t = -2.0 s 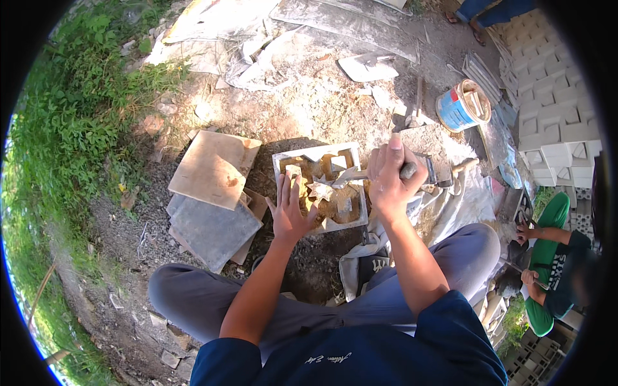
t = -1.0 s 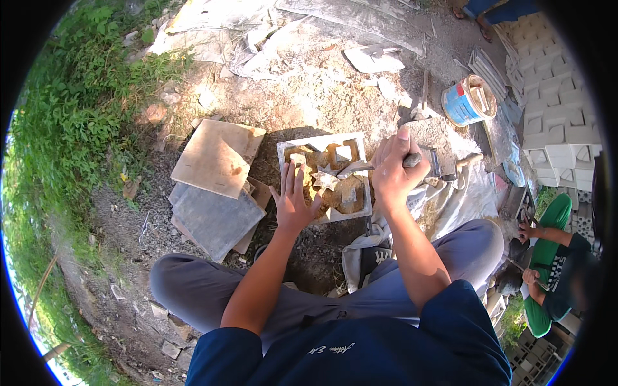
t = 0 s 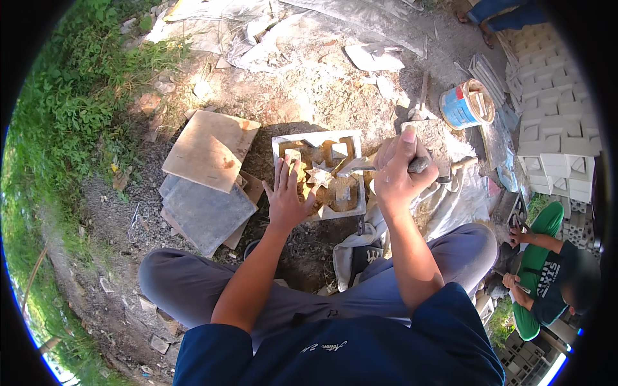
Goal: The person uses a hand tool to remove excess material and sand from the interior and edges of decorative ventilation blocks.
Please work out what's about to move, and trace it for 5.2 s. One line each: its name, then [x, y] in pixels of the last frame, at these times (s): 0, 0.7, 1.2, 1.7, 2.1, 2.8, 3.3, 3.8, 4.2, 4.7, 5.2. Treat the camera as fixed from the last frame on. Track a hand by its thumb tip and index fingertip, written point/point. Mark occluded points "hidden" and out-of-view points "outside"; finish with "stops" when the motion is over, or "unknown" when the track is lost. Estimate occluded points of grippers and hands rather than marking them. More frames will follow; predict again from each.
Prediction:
metal chisel-like tool with dark handle: [367, 163] [379, 166] [384, 181] [370, 187] [372, 193] [367, 196] [367, 194] [369, 194] [369, 191] [372, 187] [361, 182]
right hand: [412, 130]/[395, 164] [455, 138]/[424, 154] [458, 146]/[430, 178] [425, 159]/[412, 192] [429, 168]/[414, 202] [417, 191]/[403, 214] [412, 181]/[402, 206] [410, 171]/[400, 201] [404, 164]/[395, 196] [419, 151]/[401, 186] [401, 143]/[388, 178]

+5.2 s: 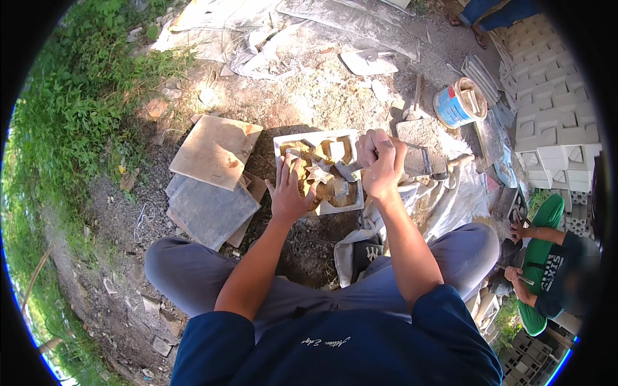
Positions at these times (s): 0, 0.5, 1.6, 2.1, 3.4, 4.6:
metal chisel-like tool with dark handle: [352, 167] [366, 179] [364, 197] [371, 199] [371, 195] [366, 196]
right hand: [386, 129]/[378, 164] [409, 144]/[396, 176] [414, 193]/[393, 210] [415, 198]/[393, 211] [423, 175]/[403, 194] [398, 180]/[386, 199]

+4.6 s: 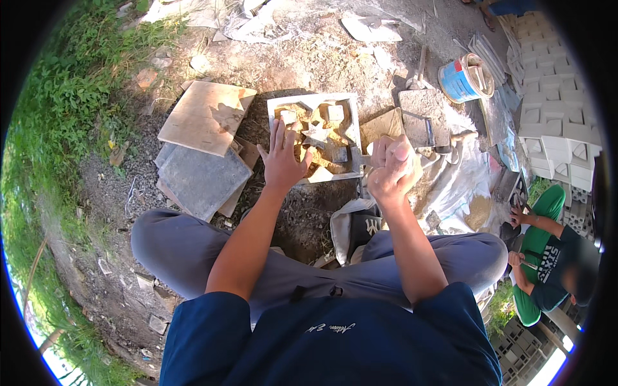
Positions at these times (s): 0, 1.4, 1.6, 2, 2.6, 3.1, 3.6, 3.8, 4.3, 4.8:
metal chisel-like tool with dark handle: [366, 160] [373, 146] [365, 138] [357, 132] [353, 128] [339, 126] [364, 125] [367, 125] [351, 125] [356, 131]
right hand: [402, 143]/[388, 165] [432, 114]/[413, 148] [406, 92]/[400, 134] [389, 98]/[393, 133] [376, 95]/[383, 131] [363, 105]/[373, 136] [398, 89]/[396, 131] [399, 89]/[395, 130] [376, 102]/[379, 134] [374, 94]/[369, 130]

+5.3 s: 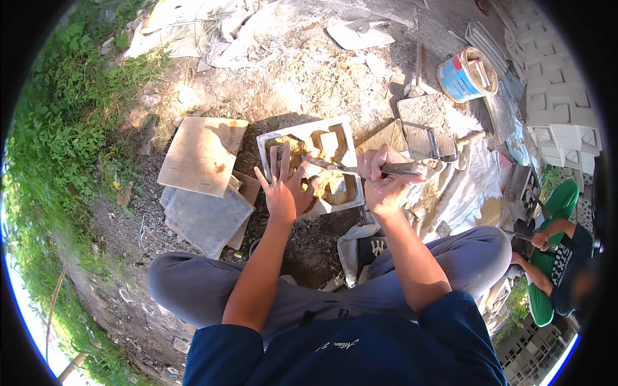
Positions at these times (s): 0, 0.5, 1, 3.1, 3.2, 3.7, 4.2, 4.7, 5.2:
metal chisel-like tool with dark handle: [350, 170] [339, 160] [339, 161] [343, 168] [341, 165] [357, 202] [339, 182] [336, 193] [331, 188]
left hand: [315, 180]/[310, 156] [319, 184]/[312, 159] [323, 186]/[313, 157] [317, 182]/[310, 159] [309, 177]/[306, 156] [308, 171]/[301, 153] [308, 171]/[300, 156] stops
right hand: [425, 183]/[375, 175] [417, 197]/[369, 179] [409, 204]/[368, 182] [409, 187]/[368, 176] [400, 150]/[361, 152] [411, 171]/[411, 208] [371, 133]/[369, 167] [354, 160]/[362, 194] [346, 153]/[354, 184]

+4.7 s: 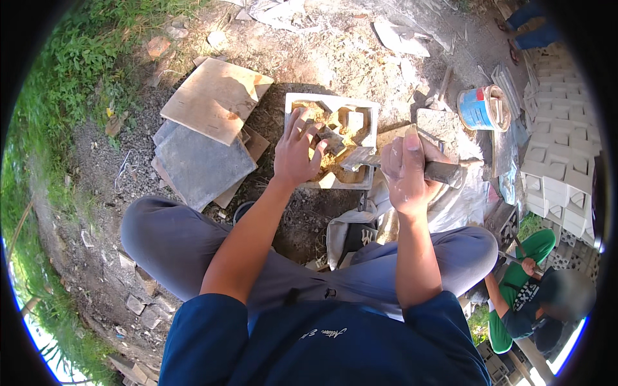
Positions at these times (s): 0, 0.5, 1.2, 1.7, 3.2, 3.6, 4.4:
metal chisel-like tool with dark handle: [377, 160] [369, 155] [386, 165] [368, 179] [355, 179] [369, 174] [365, 173]
right hand: [405, 133]/[399, 168] [395, 126]/[391, 158] [454, 158]/[429, 180] [400, 173]/[400, 195] [374, 176]/[375, 199] [395, 166]/[390, 187] [387, 169]/[385, 183]

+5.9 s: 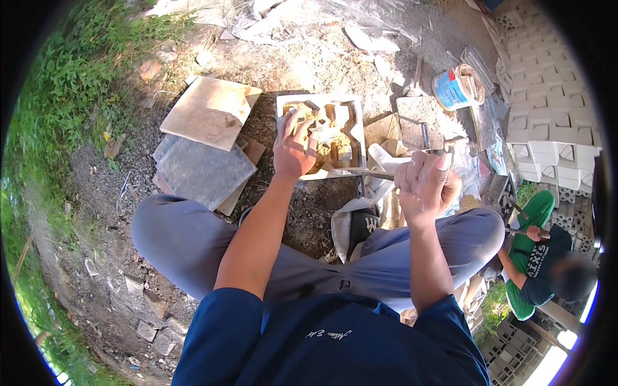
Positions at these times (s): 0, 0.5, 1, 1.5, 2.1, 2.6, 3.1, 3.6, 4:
metal chisel-like tool with dark handle: [382, 176] [392, 168] [388, 164] [387, 151] [402, 156] [385, 154] [385, 157] [396, 158] [379, 155]
right hand: [443, 161]/[421, 190] [445, 168]/[423, 195] [424, 155]/[411, 187] [400, 140]/[404, 172] [425, 156]/[415, 189] [396, 135]/[403, 166] [401, 139]/[408, 173] [415, 140]/[418, 179] [400, 139]/[398, 170]

